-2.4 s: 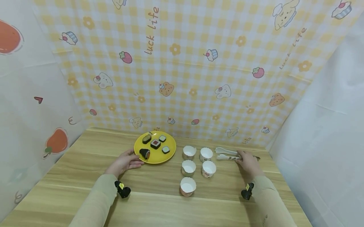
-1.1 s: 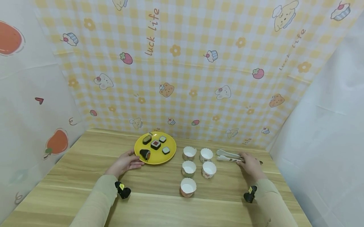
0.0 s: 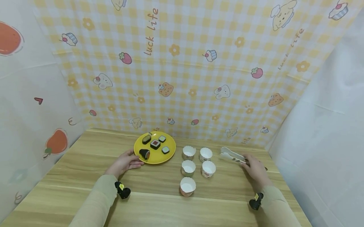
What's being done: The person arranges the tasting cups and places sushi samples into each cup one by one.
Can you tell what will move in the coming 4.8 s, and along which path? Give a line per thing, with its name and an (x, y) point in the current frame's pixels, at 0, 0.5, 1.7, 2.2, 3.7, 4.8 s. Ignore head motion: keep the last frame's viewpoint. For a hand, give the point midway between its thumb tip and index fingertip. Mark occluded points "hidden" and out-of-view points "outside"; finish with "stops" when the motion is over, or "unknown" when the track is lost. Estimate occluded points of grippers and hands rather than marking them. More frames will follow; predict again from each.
white and metal serving tongs: (241, 159) (240, 158) (232, 152) (226, 150) (206, 150) (194, 151)
right hand: (240, 161) (241, 160) (232, 155) (226, 153) (212, 152) (198, 155)

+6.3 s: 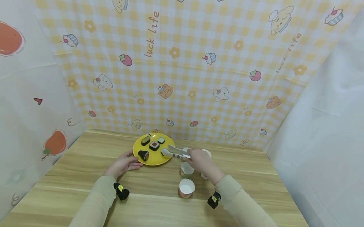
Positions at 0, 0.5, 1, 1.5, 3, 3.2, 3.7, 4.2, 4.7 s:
white and metal serving tongs: (181, 153) (180, 153) (180, 153) (180, 154) (183, 154) (182, 153) (184, 152) (190, 152) (195, 152)
small sushi roll with pale green center: (164, 153) (164, 153) (164, 153) (165, 152) (167, 151) (166, 150) (167, 148) (173, 147) (177, 146)
right hand: (185, 160) (183, 160) (183, 160) (183, 160) (186, 161) (185, 160) (188, 159) (195, 158) (199, 158)

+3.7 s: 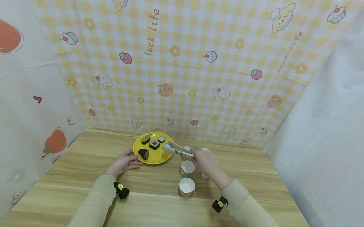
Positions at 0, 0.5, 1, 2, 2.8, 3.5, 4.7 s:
white and metal serving tongs: (184, 151) (190, 151) (195, 152) (203, 153) stops
small sushi roll with pale green center: (167, 147) (173, 146) (177, 145) (185, 146) (187, 150) (188, 152) hidden
right hand: (188, 158) (195, 157) (200, 157) (208, 158) (210, 160) stops

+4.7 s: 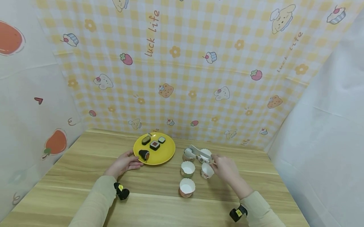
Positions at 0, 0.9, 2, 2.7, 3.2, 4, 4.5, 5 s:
white and metal serving tongs: (204, 156) (202, 153) (192, 152) (185, 151) (180, 151) (176, 151) (173, 150) (171, 149)
right hand: (209, 162) (207, 158) (196, 156) (187, 154) (182, 159) (179, 156) (176, 155) (175, 154)

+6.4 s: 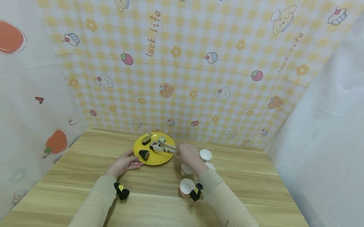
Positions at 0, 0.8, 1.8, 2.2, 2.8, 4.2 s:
white and metal serving tongs: (171, 149) (172, 149) (175, 151) (176, 151) (176, 151) (183, 154)
square sushi roll with red center: (155, 146) (155, 146) (157, 146) (157, 146) (157, 146) (162, 148)
right hand: (175, 155) (176, 156) (178, 156) (180, 157) (181, 159) (188, 161)

